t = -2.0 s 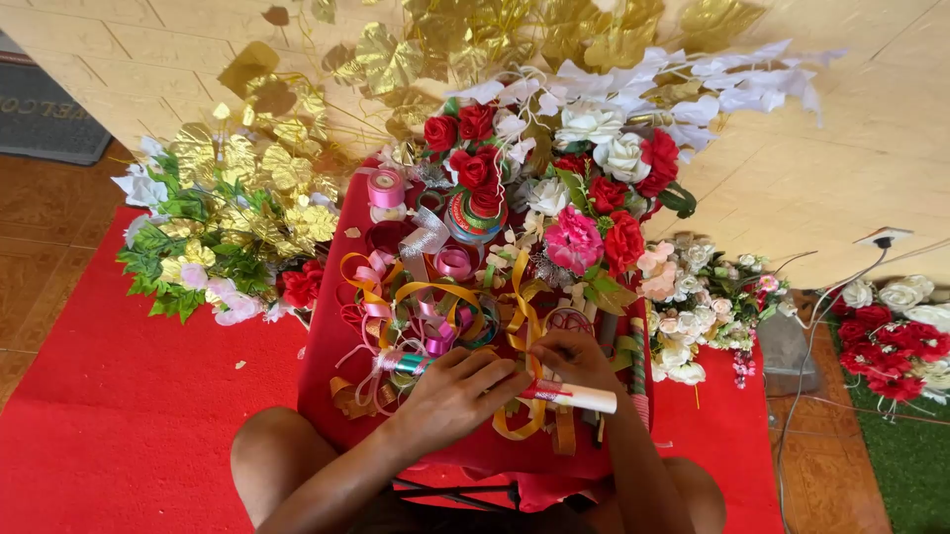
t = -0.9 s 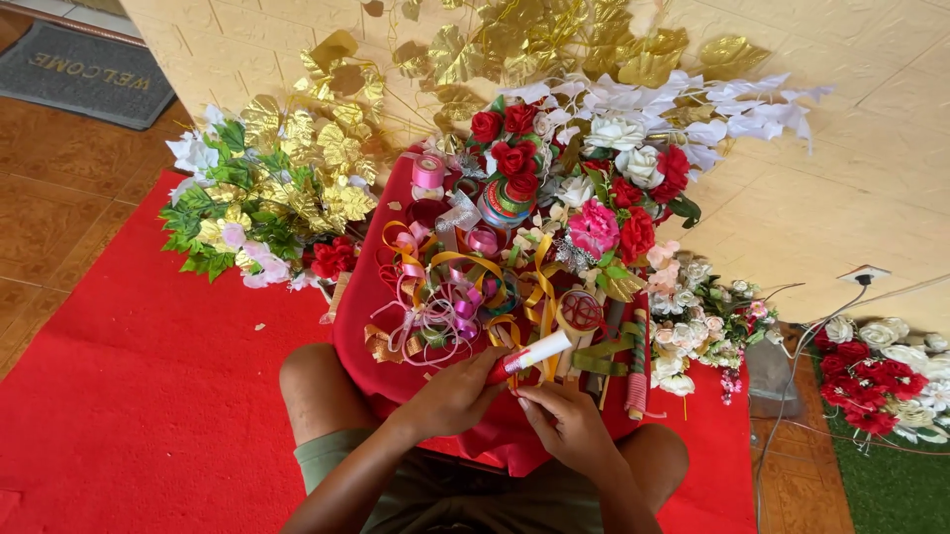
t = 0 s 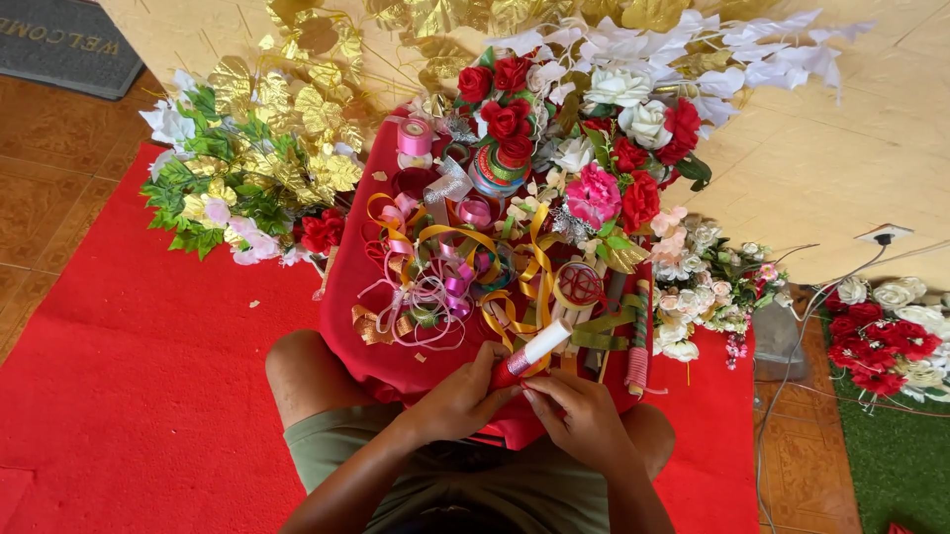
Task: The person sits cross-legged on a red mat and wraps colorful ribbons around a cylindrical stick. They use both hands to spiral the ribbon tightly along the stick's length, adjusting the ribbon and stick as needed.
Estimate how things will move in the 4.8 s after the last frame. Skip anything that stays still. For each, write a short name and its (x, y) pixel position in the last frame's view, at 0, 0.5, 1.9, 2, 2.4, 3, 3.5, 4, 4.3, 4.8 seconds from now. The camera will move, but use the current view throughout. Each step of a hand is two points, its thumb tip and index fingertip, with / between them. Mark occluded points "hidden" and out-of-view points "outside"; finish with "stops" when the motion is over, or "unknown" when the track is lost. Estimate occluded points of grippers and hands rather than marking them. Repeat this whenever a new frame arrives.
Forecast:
thin red ribbon: (518, 381) (511, 379) (511, 375) (511, 378) (507, 380) (509, 380) (509, 375) (504, 361) (489, 340) (498, 370)
left hand: (519, 390)/(515, 367) (509, 389)/(513, 365) (502, 385)/(500, 356) (509, 393)/(504, 360) (512, 392)/(510, 364) (506, 390)/(511, 357) (501, 371)/(518, 356) (493, 358)/(504, 358) (476, 337)/(495, 351) (486, 353)/(501, 359)
right hand: (528, 395)/(523, 384) (520, 393)/(516, 383) (518, 390)/(515, 381) (517, 389)/(515, 382) (515, 392)/(513, 382) (516, 387)/(516, 383) (518, 388)/(517, 379) (514, 374)/(513, 364) (515, 373)/(520, 343) (503, 378)/(505, 378)

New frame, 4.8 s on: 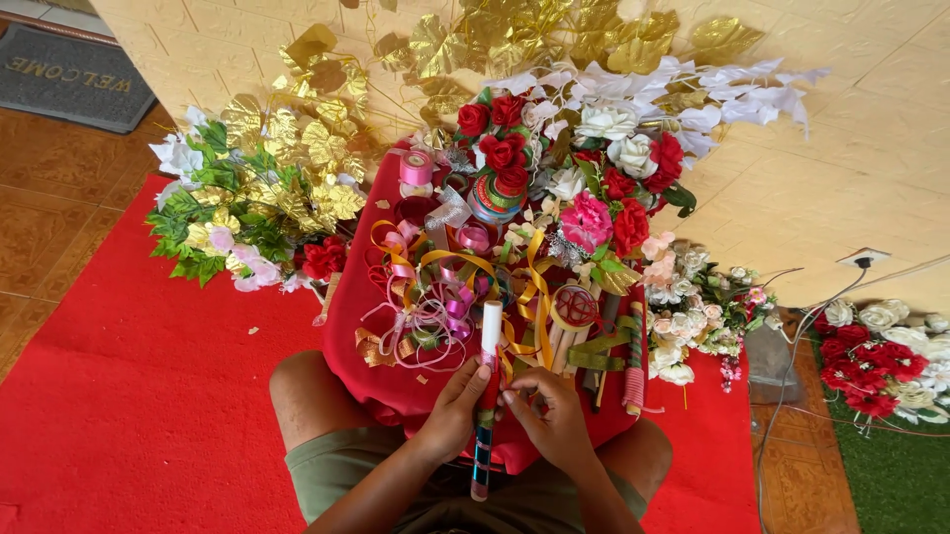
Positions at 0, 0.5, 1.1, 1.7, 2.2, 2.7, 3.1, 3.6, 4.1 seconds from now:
ribbon-wrapped white stick: (485, 400) (490, 415) (491, 420) (491, 412) (487, 414) (488, 413) stops
left hand: (488, 370)/(502, 375) (498, 378)/(512, 386) (500, 382)/(517, 386) (499, 379)/(511, 386) stops
right hand: (505, 393)/(506, 393) (529, 394)/(518, 374) (517, 382)/(513, 369) (513, 376)/(513, 371) (515, 382)/(514, 376) (514, 393)/(511, 376) (516, 391)/(511, 383) stops

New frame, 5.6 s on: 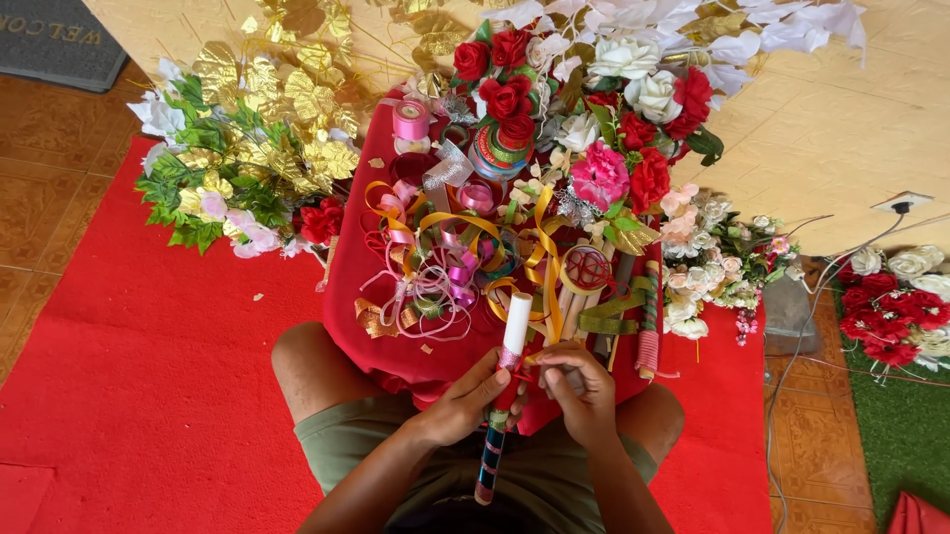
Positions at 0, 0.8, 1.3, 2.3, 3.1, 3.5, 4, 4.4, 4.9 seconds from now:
left hand: (509, 373)/(529, 372) (511, 376)/(531, 372) (507, 363)/(522, 370) (514, 373)/(527, 376) (515, 373)/(525, 375) (514, 372)/(521, 374) (514, 373)/(529, 371) (503, 358)/(526, 374) (496, 348)/(499, 354)
right hand: (551, 372)/(542, 364) (532, 368)/(530, 354) (532, 373)/(531, 373) (534, 371)/(529, 359) (532, 369)/(531, 364) (531, 377)/(527, 367) (535, 369)/(542, 361) stops

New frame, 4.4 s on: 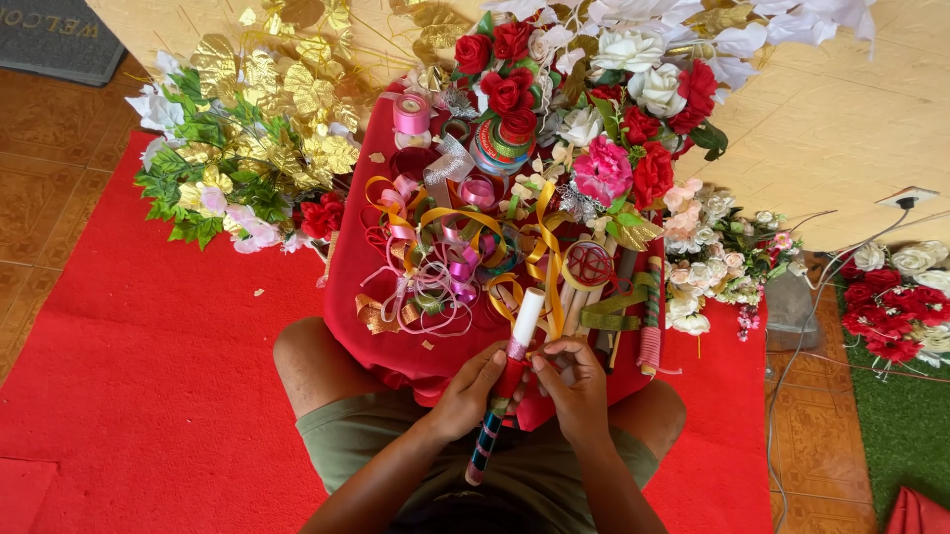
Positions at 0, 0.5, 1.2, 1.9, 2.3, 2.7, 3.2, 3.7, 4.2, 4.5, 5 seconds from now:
ribbon-wrapped white stick: (506, 386) (499, 384) (498, 387) (505, 364) (505, 319) (500, 317) (502, 319) (507, 321) (527, 335) (522, 327) (519, 348)
thin red ribbon: (527, 356) (518, 352) (516, 353) (525, 332) (514, 312) (506, 310) (505, 309) (506, 307) (525, 321) (526, 314) (541, 354)
left hand: (504, 354)/(528, 370) (497, 344)/(500, 350) (495, 342)/(510, 355) (503, 323)/(514, 328) (500, 294)/(505, 296) (488, 289)/(492, 289) (477, 292)/(467, 282) (466, 291)/(453, 292) (498, 301)/(497, 300) (517, 333)/(513, 317) (511, 353)/(526, 346)
right hand: (538, 360)/(544, 356) (533, 358)/(540, 353) (533, 361)/(540, 358) (537, 332)/(547, 324) (530, 316)/(534, 307) (522, 321)/(534, 310) (528, 323)/(539, 323) (541, 318)/(559, 335) (542, 300)/(559, 320) (546, 296)/(561, 312) (644, 322)/(572, 325)

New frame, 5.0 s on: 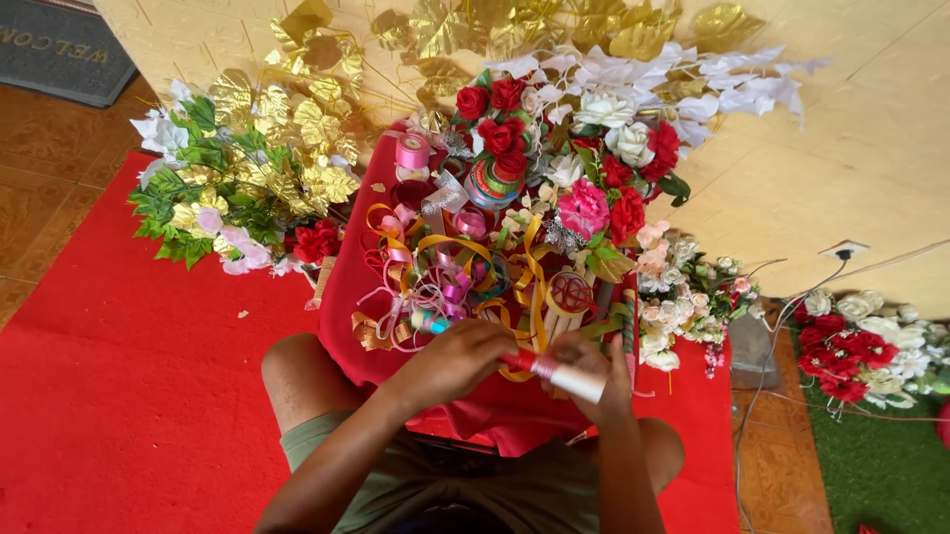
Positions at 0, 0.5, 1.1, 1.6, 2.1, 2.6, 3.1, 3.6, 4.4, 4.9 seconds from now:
ribbon-wrapped white stick: (512, 356) (513, 309) (466, 307) (456, 318) (450, 322) (464, 317) (463, 318) (455, 321) (460, 321) (464, 324)
thin red ribbon: (531, 362) (514, 343) (484, 344) (474, 347) (474, 350) (483, 350) (481, 353) (480, 352) (485, 357) (487, 356)
left hand: (504, 362)/(519, 354) (484, 348)/(481, 322) (473, 346)/(476, 334) (461, 338)/(469, 342) (460, 336)/(471, 338) (488, 376)/(479, 332) (484, 370)/(478, 334) (483, 367)/(474, 346) stops
right hand: (622, 340)/(558, 342) (494, 373)/(497, 378) (489, 373)/(479, 360) (479, 377)/(481, 363) (480, 381)/(485, 359) (484, 377)/(489, 359) (482, 379)/(489, 361) (490, 365)/(483, 354) (495, 353)/(494, 359) (501, 346)/(498, 360)

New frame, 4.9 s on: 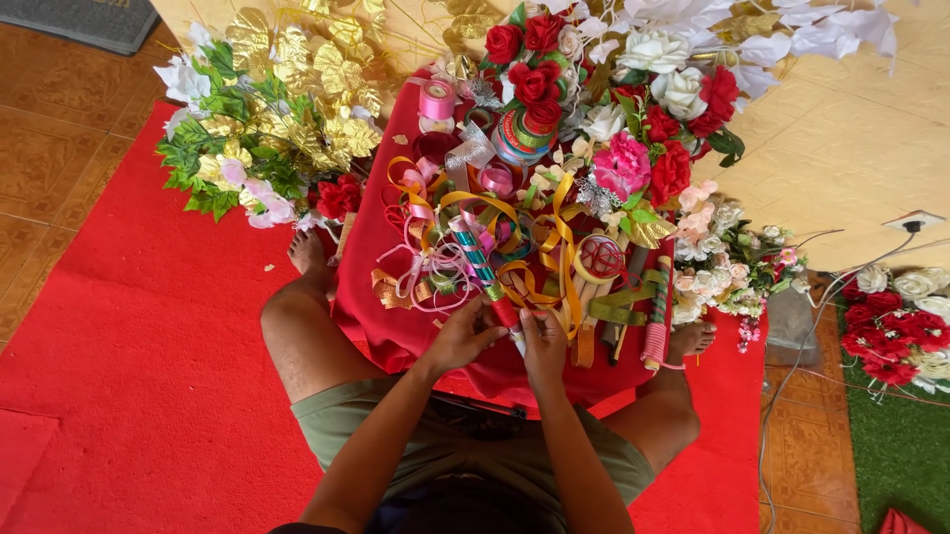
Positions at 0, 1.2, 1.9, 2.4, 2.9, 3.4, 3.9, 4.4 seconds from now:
ribbon-wrapped white stick: (488, 283) (486, 285) (470, 276) (471, 281) (466, 290) (450, 309) (457, 296) (477, 260)
thin red ribbon: (511, 317) (510, 321) (495, 306) (494, 306) (495, 316) (482, 331) (494, 313) (516, 276)
copper glitter ribbon strip: (585, 347) (585, 347) (585, 347) (585, 347) (585, 347) (585, 347) (585, 347) (617, 316)
left hand: (504, 334)/(499, 313) (511, 338)/(506, 299) (498, 317)/(481, 290) (485, 307)/(481, 291) (471, 308)/(477, 300) (470, 324)/(480, 313) (474, 303)/(488, 292) (504, 266)/(508, 262)
right hand: (525, 308)/(522, 322) (523, 314)/(522, 330) (509, 330)/(507, 317) (505, 332)/(506, 316) (514, 343)/(510, 325) (557, 351)/(543, 338) (587, 342)/(602, 332) (627, 325)/(623, 317)

